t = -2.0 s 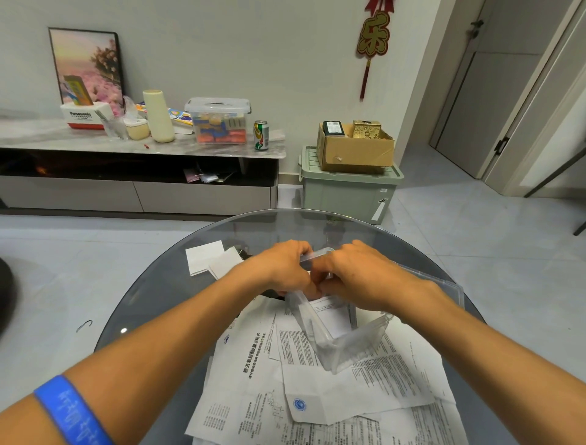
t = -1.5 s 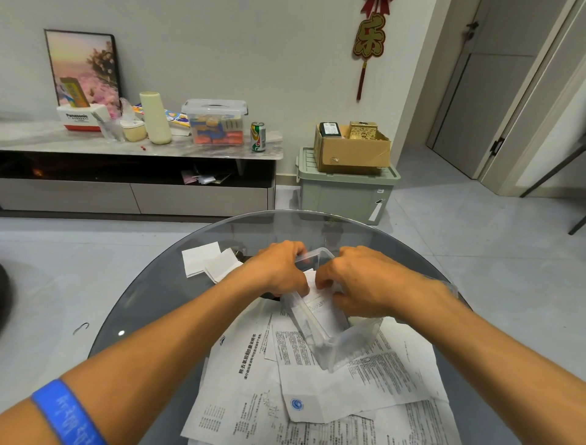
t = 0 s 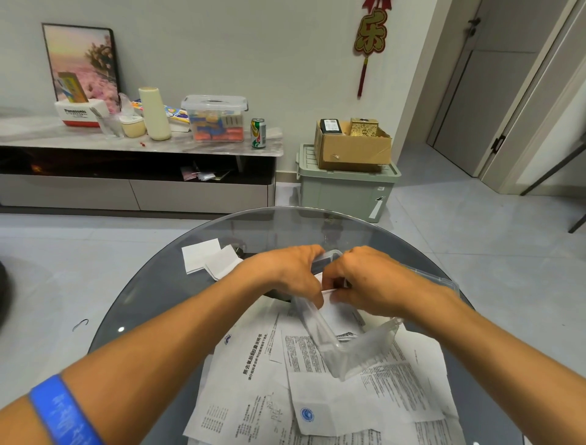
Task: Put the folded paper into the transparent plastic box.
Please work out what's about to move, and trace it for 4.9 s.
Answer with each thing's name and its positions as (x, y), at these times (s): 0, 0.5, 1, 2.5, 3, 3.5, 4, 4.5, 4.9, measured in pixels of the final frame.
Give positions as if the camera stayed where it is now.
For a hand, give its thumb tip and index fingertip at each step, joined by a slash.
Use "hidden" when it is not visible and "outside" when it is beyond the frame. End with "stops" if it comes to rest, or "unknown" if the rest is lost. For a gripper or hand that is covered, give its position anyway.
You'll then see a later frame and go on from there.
small folded white paper: (335, 307) (342, 239) (362, 229) (337, 293) (326, 300) (331, 306) stops
folded paper with bold black print: hidden (318, 289) (318, 289) (314, 260) (307, 242) (321, 226) (327, 220) (331, 223) (323, 240)
left hand: (322, 304)/(326, 259) (326, 251)/(338, 222) (345, 267)/(337, 252) (308, 257)/(317, 247) (291, 236)/(306, 218) (315, 227)/(325, 212) (321, 222)/(326, 210) (326, 223)/(322, 217) (316, 240)/(315, 233)
right hand: (328, 292)/(325, 289) (351, 241)/(347, 240) (369, 228)/(366, 227) (346, 286)/(339, 289) (319, 294)/(328, 285) (341, 228)/(335, 234) (351, 216)/(342, 222) (351, 219)/(340, 219) (327, 278)/(336, 284)

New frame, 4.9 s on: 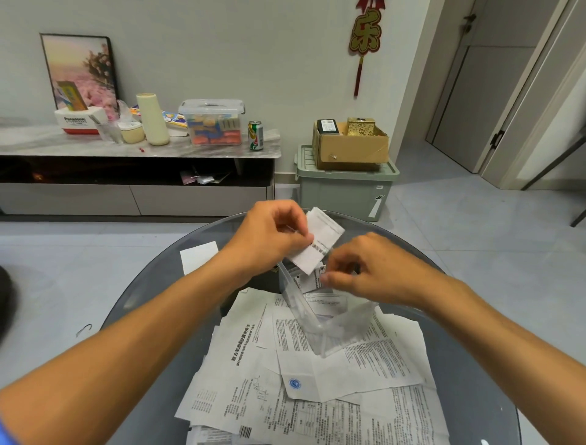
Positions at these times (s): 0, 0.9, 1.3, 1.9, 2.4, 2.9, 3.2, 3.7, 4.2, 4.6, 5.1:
transparent plastic box: (326, 310) (326, 310) (326, 310) (323, 304) (329, 306) (334, 311) (334, 312) (335, 316) (339, 315) (342, 313) (342, 310)
folded paper with bold black print: (316, 239) (309, 281) hidden hidden hidden hidden hidden hidden hidden hidden hidden
bunch of folded papers: hidden hidden hidden (307, 286) (317, 297) (321, 306) (319, 296) (318, 287) (320, 279) (325, 269) (349, 233)
left hand: (310, 240)/(308, 233) (296, 271)/(313, 276) (315, 291)/(317, 282) (288, 249)/(299, 246) (292, 252)/(304, 249) (295, 256)/(310, 251) (295, 256)/(310, 250) (312, 288)/(318, 244) (309, 290)/(306, 260) (308, 280)/(304, 263) (304, 282)/(307, 264)
right hand: (321, 277)/(330, 283) (330, 291)/(332, 296) (338, 294)/(315, 295) (324, 315)/(293, 261) (321, 327)/(308, 289) (328, 325)/(323, 305) (325, 306)/(331, 300) (305, 290)/(297, 259) (306, 290)/(306, 271) (325, 252)/(323, 254) (359, 222)/(355, 229)

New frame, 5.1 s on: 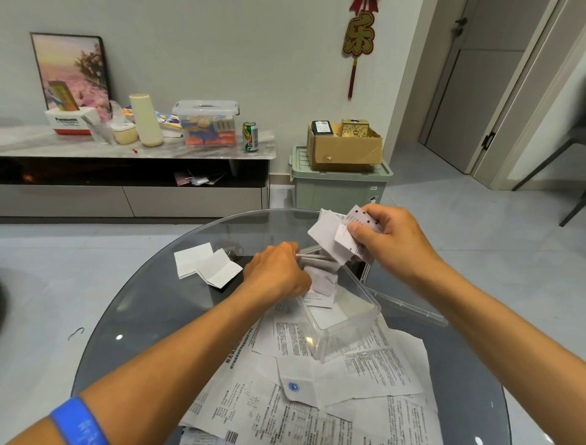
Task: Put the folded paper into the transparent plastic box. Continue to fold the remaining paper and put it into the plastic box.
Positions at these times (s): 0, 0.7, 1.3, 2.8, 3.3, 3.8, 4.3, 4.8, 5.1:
transparent plastic box: (337, 310) (337, 314) (346, 312) (287, 251) stops
bunch of folded papers: (343, 234) (324, 288) (336, 300) (290, 256) stops
small leaflet with blue stripe: hidden hidden hidden (341, 308) (321, 302) (308, 302) (292, 302) (292, 267) (293, 289)
left hand: (299, 283)/(302, 265) (307, 289)/(310, 272) (314, 284)/(311, 271) (263, 233)/(259, 231) (287, 300)/(289, 301) (287, 307)/(293, 299) (265, 300)/(272, 290) (272, 253)/(283, 239) (279, 278)/(278, 263)
right hand: (353, 223)/(349, 230) (333, 271)/(322, 269) (327, 269)/(324, 261) (335, 264)/(328, 265) (332, 320)/(339, 306) (326, 302)/(330, 311) (311, 296)/(297, 284) (314, 284)/(308, 263) (303, 288)/(306, 262)

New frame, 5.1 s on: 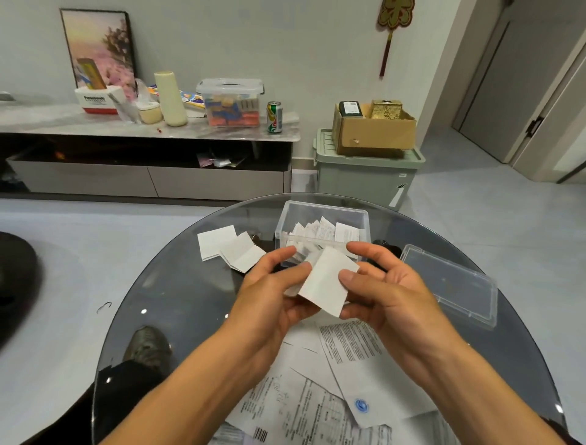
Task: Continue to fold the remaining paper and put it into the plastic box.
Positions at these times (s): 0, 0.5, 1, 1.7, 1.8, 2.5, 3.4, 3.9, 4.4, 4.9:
small leaflet with blue stripe: (328, 280) (292, 279) (268, 287) (241, 287) stops
leaflet with round blue logo: (374, 369) (374, 369) (346, 318) (352, 293) (332, 281) (340, 284) (374, 293) (377, 265) stops
plain-backed white leaflet: (305, 336) (305, 336) (305, 336) (305, 336) (305, 336) (305, 336) (359, 339) (332, 305) (342, 293) (355, 290)
left hand: (310, 266)/(308, 250) (282, 266)/(284, 249) (266, 282)/(268, 273) (323, 285)/(329, 265) (308, 279)/(317, 263) (331, 286)/(341, 273) (349, 363)/(348, 315) (309, 272)/(325, 265) (320, 275)/(329, 274) (317, 280)/(331, 275)
right hand: (338, 279)/(340, 250) (336, 320)/(342, 304) (360, 322)/(361, 323) (374, 277)/(359, 260) (372, 281)/(359, 271) (346, 279)/(358, 240) (387, 296)/(384, 279) (425, 220)/(386, 235) (349, 279)/(341, 285) (359, 284)/(352, 279)

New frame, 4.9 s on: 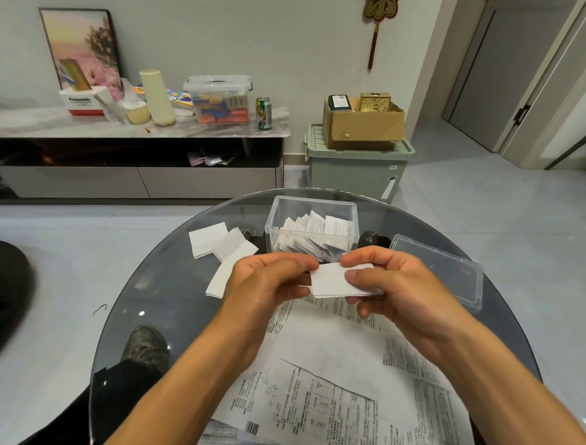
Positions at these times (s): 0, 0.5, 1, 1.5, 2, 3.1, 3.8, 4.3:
plain-backed white leaflet: (342, 280) (358, 283) (364, 285) hidden hidden (372, 299) stops
small white leaflet with ragged edge: (335, 358) (344, 360) (334, 297) (336, 286) (335, 285) (285, 288) (268, 279) (251, 269)
large printed instruction sheet: (331, 396) (331, 396) (331, 396) (331, 396) (331, 396) (334, 355) (338, 293) (375, 257)
left hand: (306, 272)/(319, 266) (332, 335)/(344, 313) (320, 291)/(327, 303) (291, 273)/(312, 271) (303, 250)/(307, 249) (274, 292)/(284, 272) (263, 270)/(269, 252) (280, 241)/(294, 249)
right hand: (346, 274)/(339, 270) (369, 262)/(365, 267) (369, 245)/(364, 256) (358, 275)/(343, 272) (337, 285)/(341, 261) (301, 420)/(283, 357) (381, 284)/(389, 294) (405, 246)/(380, 244)

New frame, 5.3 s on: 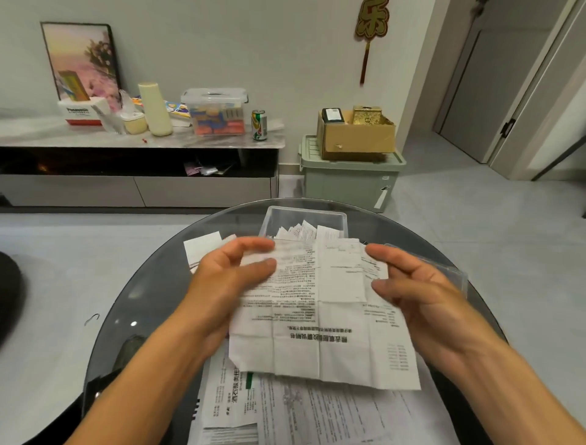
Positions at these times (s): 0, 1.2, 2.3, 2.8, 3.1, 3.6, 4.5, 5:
large printed instruction sheet: (320, 312) (319, 284) (324, 299) (326, 300) (323, 294) (347, 269) (354, 216) (348, 221)
left hand: (274, 263)/(279, 248) (304, 287)/(316, 275) (302, 291)/(318, 284) (317, 306)/(323, 284) (316, 304)/(309, 267) (303, 270)/(306, 257) (317, 231)/(338, 238) (317, 241)/(329, 258)
right hand: (370, 292)/(359, 254) (352, 278)/(361, 234) (333, 289)/(318, 280) (331, 287)/(334, 274) (329, 290)/(327, 293) (354, 267)/(346, 277) (359, 204)/(359, 213) (354, 209)/(353, 218)

